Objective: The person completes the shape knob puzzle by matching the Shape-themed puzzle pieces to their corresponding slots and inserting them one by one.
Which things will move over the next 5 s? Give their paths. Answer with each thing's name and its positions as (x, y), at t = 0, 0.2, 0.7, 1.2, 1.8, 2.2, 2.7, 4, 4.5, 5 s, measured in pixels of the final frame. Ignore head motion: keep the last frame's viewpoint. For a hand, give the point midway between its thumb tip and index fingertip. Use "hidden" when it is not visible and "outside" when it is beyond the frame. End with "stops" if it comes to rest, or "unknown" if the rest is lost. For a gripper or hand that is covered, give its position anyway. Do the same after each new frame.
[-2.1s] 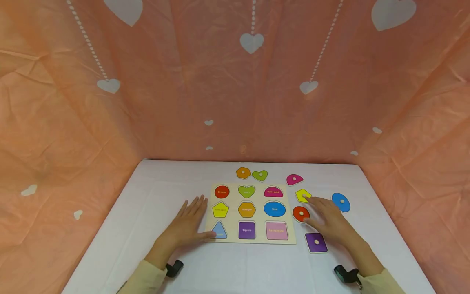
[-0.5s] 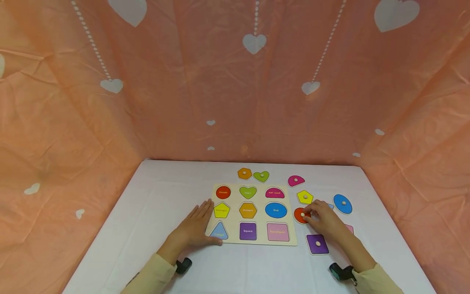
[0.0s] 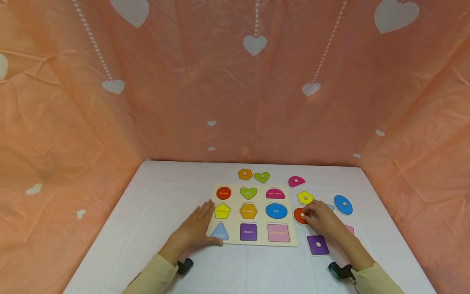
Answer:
red circle puzzle piece: (302, 216) (301, 214) (294, 209) (283, 205) (268, 203) (259, 201) (251, 200) (233, 196) (229, 195) (226, 193)
right hand: (299, 218) (299, 217) (292, 211) (281, 207) (264, 205) (257, 203) (249, 202) (230, 196) (226, 195) (224, 193)

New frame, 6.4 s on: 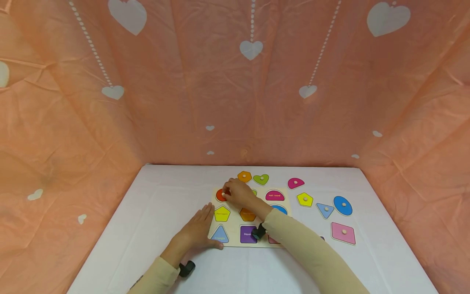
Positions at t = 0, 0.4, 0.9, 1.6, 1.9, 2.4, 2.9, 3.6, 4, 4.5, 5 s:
right hand: (220, 194) (220, 195) (220, 195) (223, 195) (227, 192) (235, 189) (244, 184) (251, 181) (254, 180) (256, 180) (257, 179)

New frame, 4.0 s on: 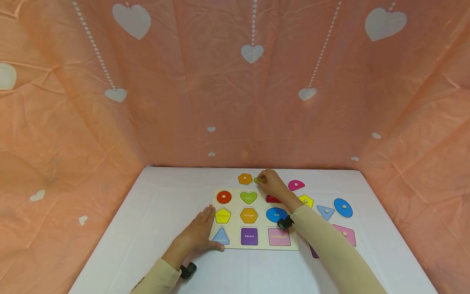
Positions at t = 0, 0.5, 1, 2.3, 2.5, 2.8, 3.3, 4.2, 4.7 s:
green heart puzzle piece: (261, 180) (261, 181) (261, 182) (261, 182) (260, 182) (259, 182) (257, 184) (251, 189) (249, 192)
right hand: (254, 182) (256, 182) (258, 181) (259, 182) (259, 182) (257, 182) (255, 184) (250, 190) (248, 193)

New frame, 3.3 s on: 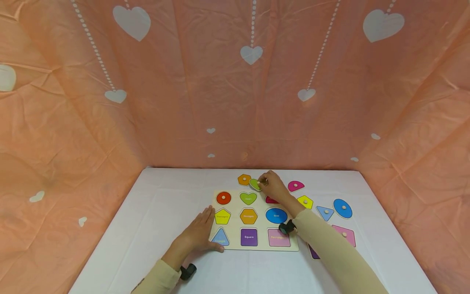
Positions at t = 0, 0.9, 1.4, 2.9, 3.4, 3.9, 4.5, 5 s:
green heart puzzle piece: (256, 185) (251, 190) (249, 193) (247, 197) stops
right hand: (255, 184) (250, 190) (248, 194) (245, 198) (245, 199) (246, 198) (251, 196) (258, 193)

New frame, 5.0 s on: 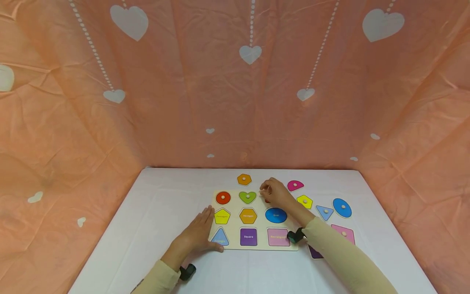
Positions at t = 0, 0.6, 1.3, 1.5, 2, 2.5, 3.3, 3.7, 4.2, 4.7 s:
right hand: (258, 193) (268, 187) (278, 185) (281, 184) (289, 184) (292, 185) (292, 185) (292, 186) (292, 186) (288, 186)

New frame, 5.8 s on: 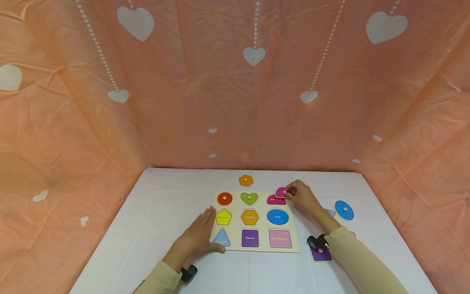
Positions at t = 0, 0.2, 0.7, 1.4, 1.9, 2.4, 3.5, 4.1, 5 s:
magenta semicircle puzzle piece: (283, 192) (282, 194) (279, 197) (277, 198) stops
right hand: (282, 194) (281, 195) (277, 198) (274, 199) (273, 199) (272, 200) (283, 197) (295, 198) (304, 203)

